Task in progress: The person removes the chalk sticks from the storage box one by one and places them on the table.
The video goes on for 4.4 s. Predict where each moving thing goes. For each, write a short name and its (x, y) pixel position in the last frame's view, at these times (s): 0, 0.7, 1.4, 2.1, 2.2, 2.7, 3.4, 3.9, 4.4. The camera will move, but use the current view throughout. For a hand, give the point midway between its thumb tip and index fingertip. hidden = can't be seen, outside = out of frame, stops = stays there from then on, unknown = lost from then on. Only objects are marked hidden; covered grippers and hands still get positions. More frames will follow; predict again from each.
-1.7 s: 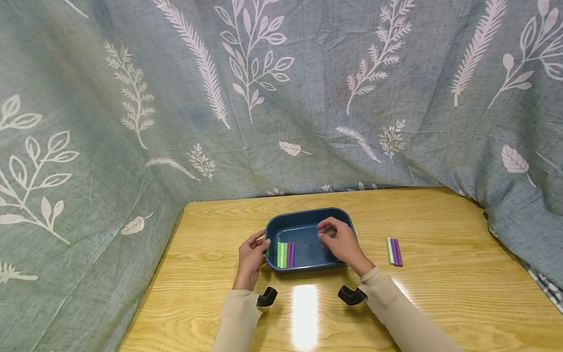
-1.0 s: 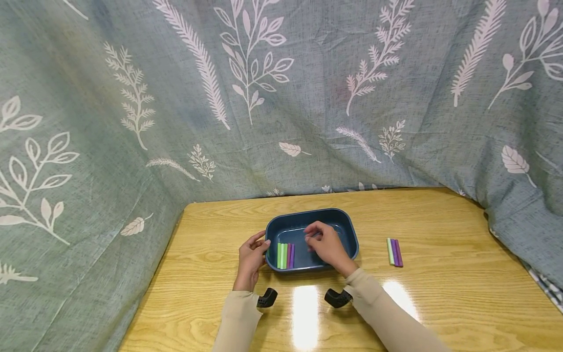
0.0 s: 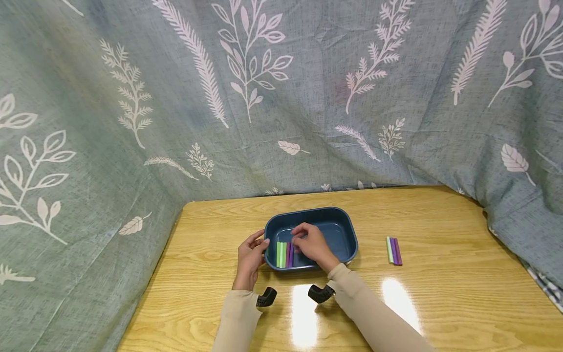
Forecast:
purple chalk stick: (291, 255) (291, 255) (291, 255) (293, 256) (293, 256) (297, 249) (324, 242) (351, 240) (380, 243)
right hand: (286, 238) (286, 246) (285, 252) (287, 248) (287, 246) (288, 236) (317, 229) (344, 226) (373, 230)

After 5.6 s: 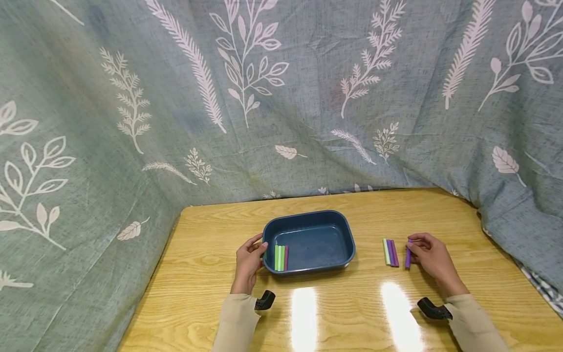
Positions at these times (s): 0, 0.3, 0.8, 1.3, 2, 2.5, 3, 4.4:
right hand: (402, 242) (402, 242) (399, 244) (397, 244) (390, 237) (372, 230) (353, 227) (303, 236)

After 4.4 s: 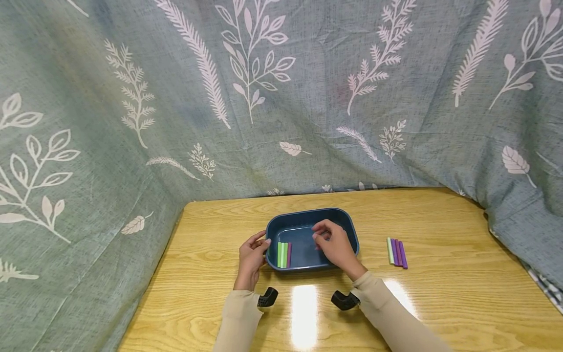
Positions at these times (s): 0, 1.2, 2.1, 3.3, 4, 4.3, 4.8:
magenta chalk stick: (289, 255) (289, 255) (289, 255) (289, 256) (292, 253) (298, 243) (325, 238)
right hand: (307, 234) (286, 236) (285, 245) (283, 251) (286, 243) (291, 233) (320, 225)

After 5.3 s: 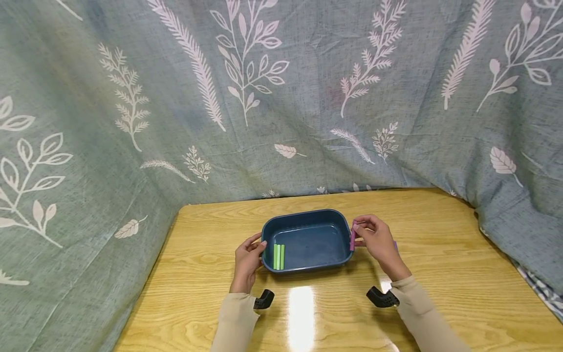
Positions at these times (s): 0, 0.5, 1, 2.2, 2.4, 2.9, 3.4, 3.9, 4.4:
magenta chalk stick: (353, 237) (379, 240) (401, 246) (401, 256) stops
right hand: (349, 224) (376, 226) (398, 234) (401, 244) (400, 243) (386, 235) (362, 227) (337, 224) (315, 228)

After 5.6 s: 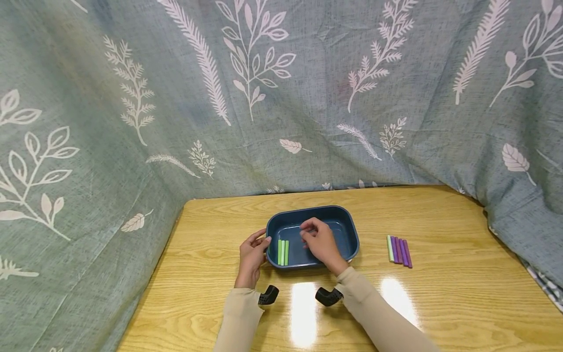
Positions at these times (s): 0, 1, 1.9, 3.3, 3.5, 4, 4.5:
green chalk stick: (286, 252) (286, 252) (286, 252) (288, 253) (288, 253) (290, 250) (299, 240)
right hand: (294, 232) (286, 234) (284, 244) (281, 247) (281, 247) (284, 240) (294, 229)

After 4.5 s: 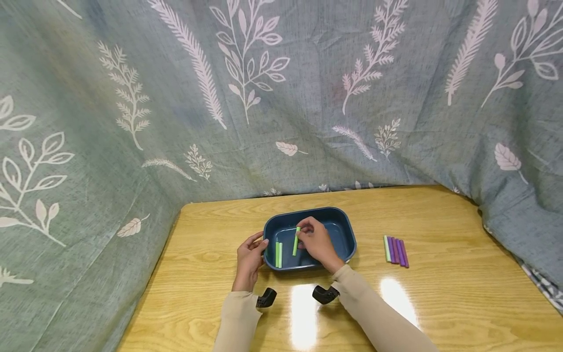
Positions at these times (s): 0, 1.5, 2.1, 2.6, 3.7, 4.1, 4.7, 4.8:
green chalk stick: (296, 242) (377, 234) (400, 240) (415, 244) (414, 255) (409, 254) stops
right hand: (290, 231) (374, 222) (398, 228) (411, 233) (409, 243) (406, 242) (365, 229) (358, 229)

